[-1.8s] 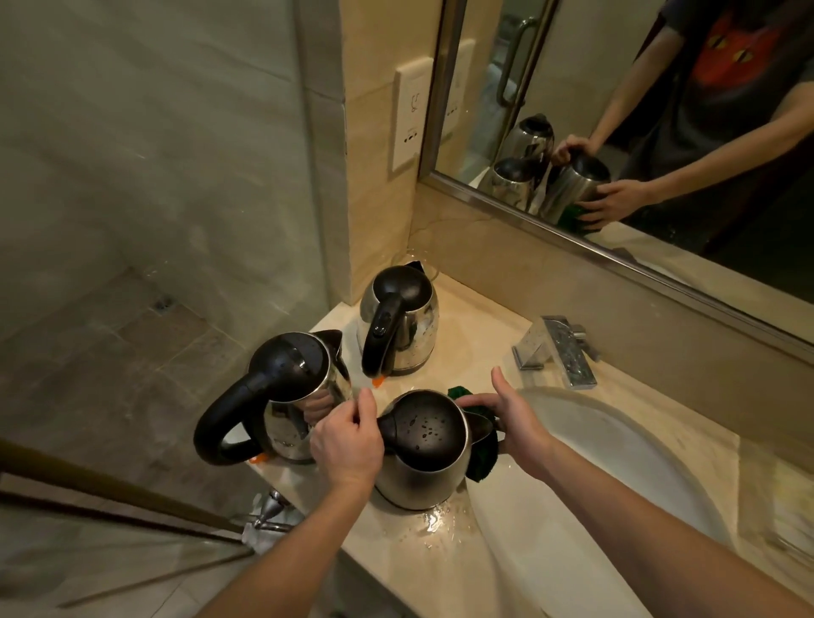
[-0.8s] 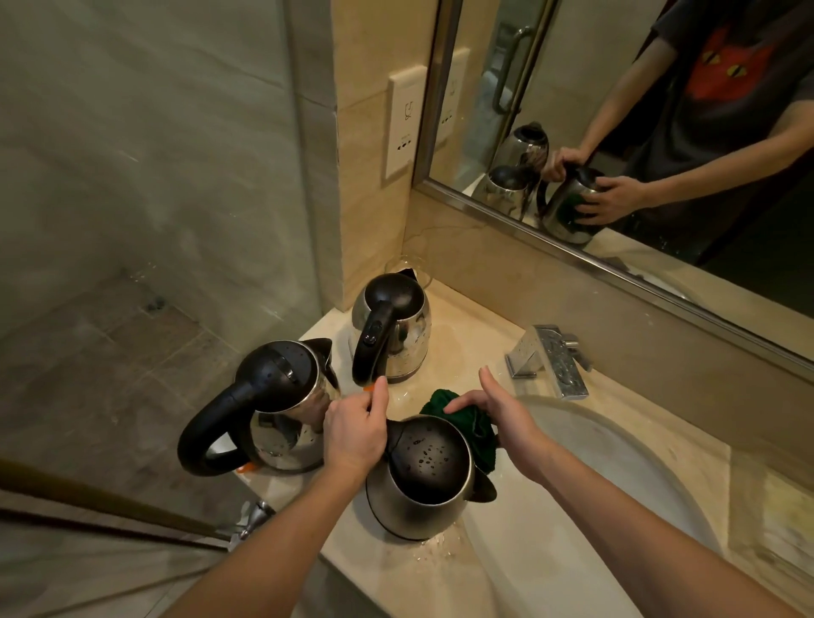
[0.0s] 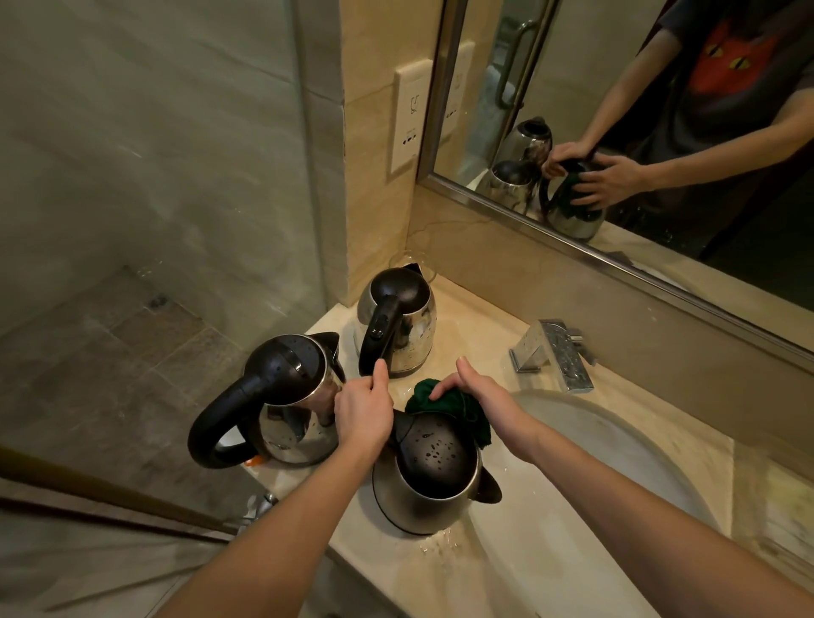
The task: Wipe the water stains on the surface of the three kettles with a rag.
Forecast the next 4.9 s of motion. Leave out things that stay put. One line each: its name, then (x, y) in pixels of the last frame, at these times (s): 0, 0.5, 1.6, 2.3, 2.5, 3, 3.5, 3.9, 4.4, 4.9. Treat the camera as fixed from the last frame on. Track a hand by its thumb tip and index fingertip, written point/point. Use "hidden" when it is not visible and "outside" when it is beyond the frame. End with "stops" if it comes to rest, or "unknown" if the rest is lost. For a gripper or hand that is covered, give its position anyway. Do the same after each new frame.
brushed steel kettle: (427, 471) (426, 474) (423, 473) (415, 477) (417, 477) (418, 475) (427, 472) (424, 471) (439, 442) (478, 348)
dark green rag: (453, 409) (438, 410) (449, 416) (424, 442) (428, 435) (443, 436) (490, 503) (460, 537) (475, 493) (500, 394)
left hand: (376, 356)/(386, 398) (380, 357)/(388, 401) (385, 351)/(394, 394) (388, 353)/(387, 391) (388, 353)/(386, 386) (389, 355)/(387, 388) (390, 355)/(390, 391) (393, 356)/(393, 399) (373, 352)/(392, 394) (434, 326)/(449, 353)
right hand: (462, 358)/(432, 398) (438, 363)/(415, 410) (452, 383)/(419, 394) (409, 546)/(405, 488) (424, 514)/(417, 469) (446, 497)/(430, 463) (522, 429)/(481, 449) (510, 482)/(476, 495) (526, 454)/(495, 457) (539, 367)/(519, 371)

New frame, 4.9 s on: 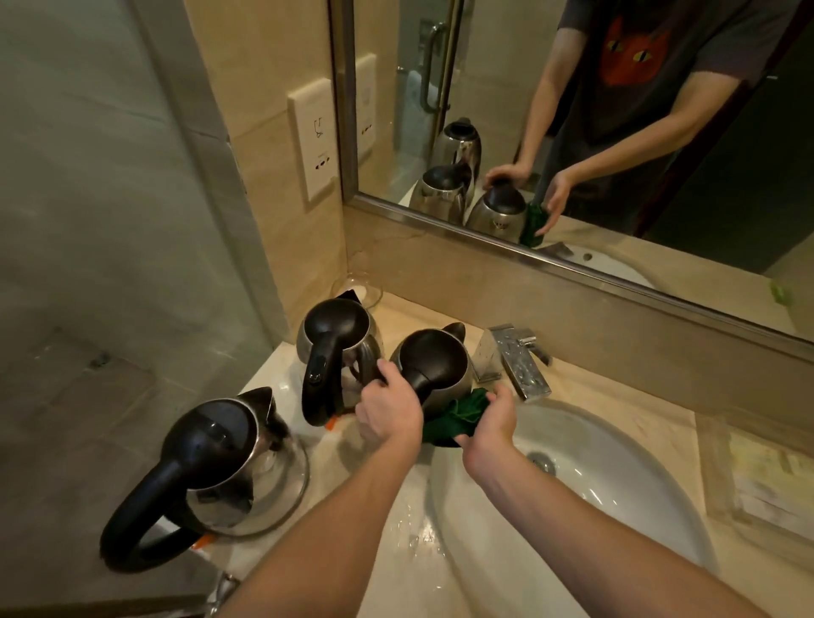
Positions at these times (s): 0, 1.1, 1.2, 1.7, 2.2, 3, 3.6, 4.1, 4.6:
brushed steel kettle: (431, 370) (431, 344) stops
short shiny steel kettle: (340, 353) (340, 353) (340, 353) (345, 355) (349, 393) (361, 448) stops
dark green rag: (457, 418) (446, 431) (438, 439) (451, 465) (459, 490) (389, 502) (385, 510) (389, 516) (373, 507)
left hand: (377, 359)/(398, 383) (366, 333)/(339, 332) (341, 336)/(314, 341) (308, 341)/(305, 360) (305, 392)/(312, 407) (303, 451)/(336, 472) (295, 447)/(336, 472) (319, 445)/(328, 465) (315, 442)/(325, 470)
right hand: (492, 383)/(473, 390) (439, 384)/(434, 409) (427, 392)/(426, 414) (452, 408)/(441, 434) (478, 430)/(454, 444) (423, 442)/(406, 469) (418, 438)/(387, 473) (409, 444)/(380, 471) (397, 437)/(371, 459)

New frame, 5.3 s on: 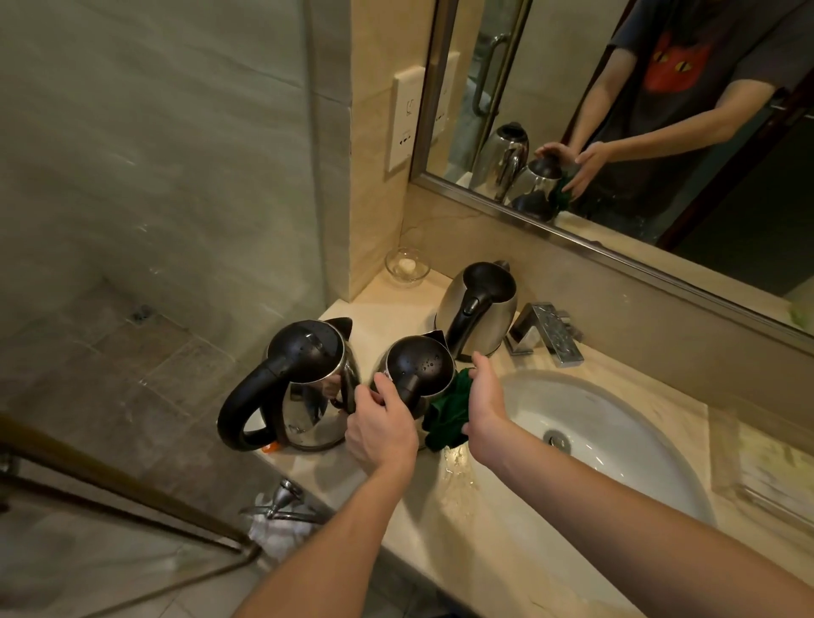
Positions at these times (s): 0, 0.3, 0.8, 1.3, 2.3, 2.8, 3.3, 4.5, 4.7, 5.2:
short shiny steel kettle: (415, 386) (420, 390) (426, 397) (429, 397) (433, 409) (437, 420) (443, 434) (441, 442) stops
dark green rag: (448, 412) (447, 439) (464, 420) (475, 409) (488, 418) (494, 435) (492, 421) (482, 392) (473, 389) (455, 381)
left hand: (373, 375)/(383, 402) (378, 366)/(387, 399) (379, 366)/(388, 396) (375, 352)/(386, 383) (389, 349)/(388, 391) (399, 351)/(394, 396) (400, 355)/(393, 402) (410, 337)/(401, 387) (404, 335)/(402, 385) (392, 332)/(402, 379)
right hand: (473, 361)/(457, 378) (478, 377)/(467, 408) (484, 368)/(473, 385) (504, 348)/(476, 369) (514, 358)/(480, 374) (516, 369)/(479, 390) (503, 360)/(464, 386) (501, 341)/(466, 381) (485, 345)/(454, 380) (466, 335)/(439, 381)

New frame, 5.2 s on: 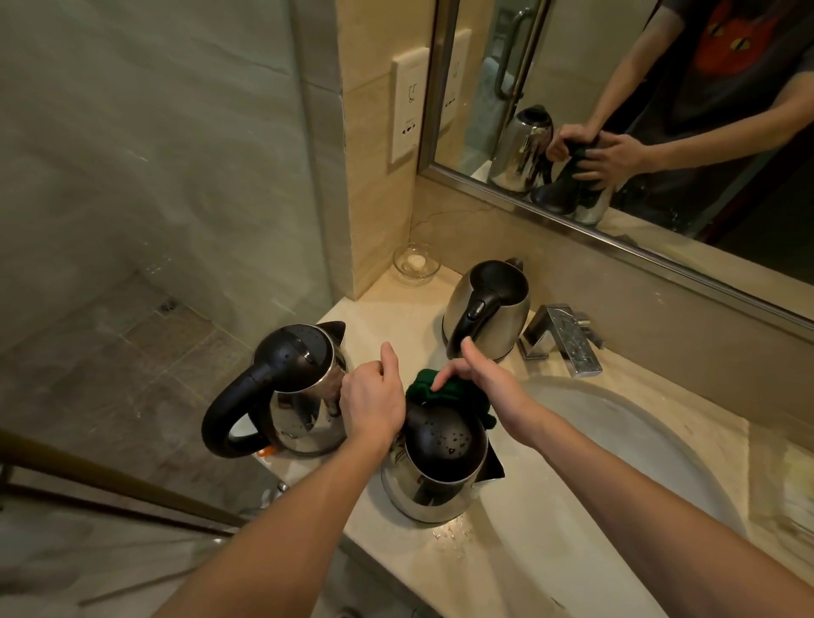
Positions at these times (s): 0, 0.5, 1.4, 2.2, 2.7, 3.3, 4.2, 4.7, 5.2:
short shiny steel kettle: (436, 459) (437, 459) (429, 463) (435, 456) (433, 456) (437, 396) (434, 378) stops
dark green rag: (453, 392) (433, 395) (444, 438) (499, 456) (463, 516) (487, 415) (468, 432) (432, 477) (381, 511)
left hand: (384, 339)/(395, 389) (382, 338)/(395, 384) (382, 332)/(384, 365) (384, 334)/(392, 372) (380, 337)/(386, 372) (370, 345)/(378, 365) (400, 356)/(391, 369) (350, 386)/(323, 381) (222, 397)/(197, 408)
right hand: (466, 343)/(436, 392) (437, 351)/(422, 405) (437, 544)/(427, 491) (518, 387)/(477, 410) (507, 458)/(477, 471) (518, 379)/(500, 381) (492, 389)/(474, 398) (433, 426)/(433, 431) (377, 452)/(380, 470)

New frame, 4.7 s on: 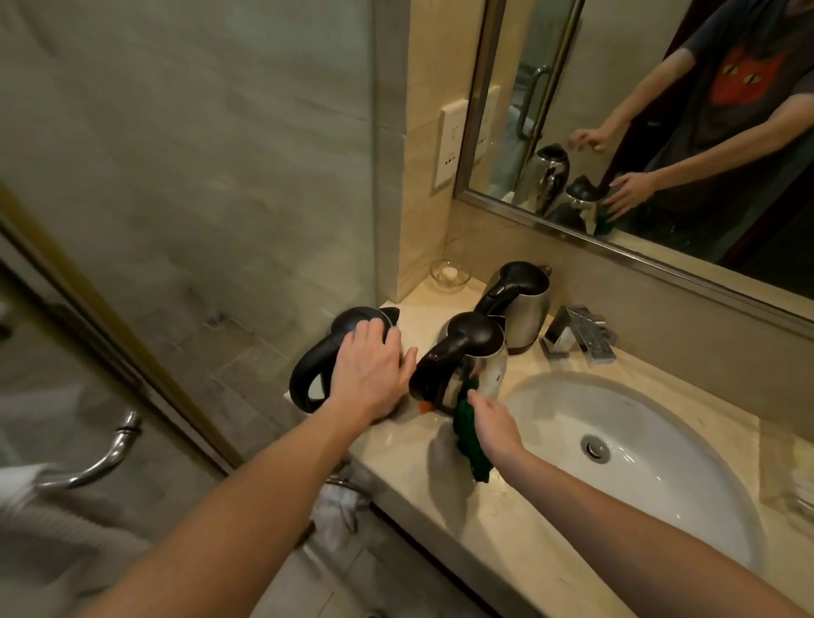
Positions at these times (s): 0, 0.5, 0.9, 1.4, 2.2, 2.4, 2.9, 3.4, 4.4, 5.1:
dark green rag: (471, 433) (431, 453) (383, 423) (346, 385) (338, 374) (347, 393) (361, 369) (367, 381) (390, 342) (399, 346)
left hand: (411, 345)/(388, 344) (318, 347)/(296, 359) (308, 319)/(315, 346) (313, 319)/(321, 345) (297, 314)/(311, 340) (294, 316)/(307, 336) (296, 311)/(306, 332) (288, 314)/(308, 343) (292, 310)/(310, 340) (296, 308)/(312, 342)
right hand: (472, 388)/(470, 399) (429, 402)/(428, 424) (410, 378)/(395, 390) (379, 340)/(364, 348) (374, 334)/(354, 344) (385, 339)/(368, 366) (388, 320)/(384, 344) (390, 321)/(386, 353) (396, 284)/(390, 311) (392, 284)/(379, 315)

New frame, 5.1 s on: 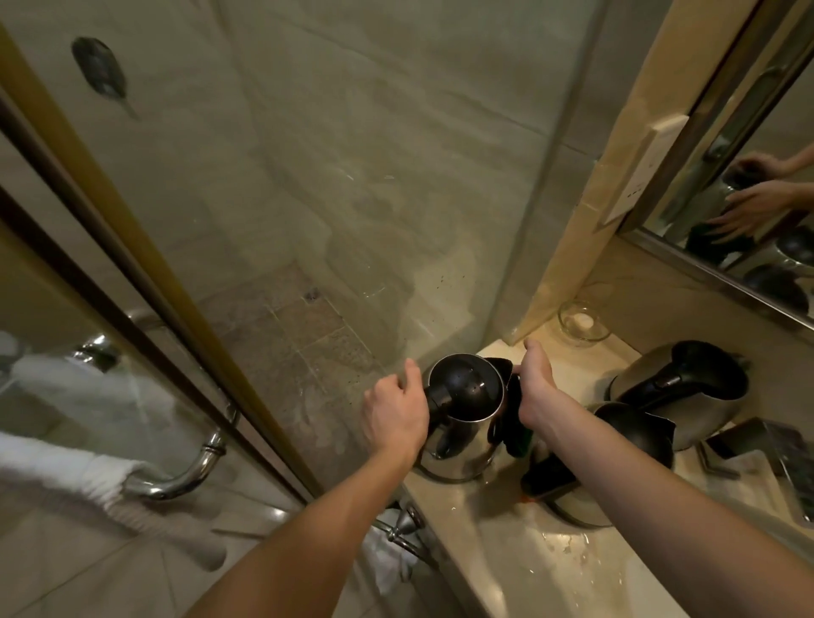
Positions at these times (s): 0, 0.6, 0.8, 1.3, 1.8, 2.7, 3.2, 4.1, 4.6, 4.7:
tall shiny steel kettle: (460, 415) (465, 418) (466, 423) (469, 429) (467, 429) (466, 428) (465, 430) (447, 443) stops
dark green rag: (515, 418) (518, 410) (514, 389) (513, 400) (465, 366) (435, 380) (438, 376) (460, 371) (465, 401) (467, 407)
left hand: (408, 355)/(418, 399) (416, 354)/(419, 398) (420, 353)/(416, 399) (413, 348)/(413, 395) (405, 348)/(411, 393) (382, 350)/(398, 384) (379, 351)/(404, 383) (380, 350)/(398, 384) (386, 350)/(394, 384) (388, 351)/(395, 384)
right hand: (523, 340)/(496, 369) (509, 327)/(490, 379) (507, 315)/(480, 366) (474, 327)/(468, 384) (451, 310)/(444, 372) (433, 334)/(433, 390) (400, 339)/(417, 394) (406, 404)/(420, 387) (436, 451)/(444, 440) (444, 456)/(449, 456)

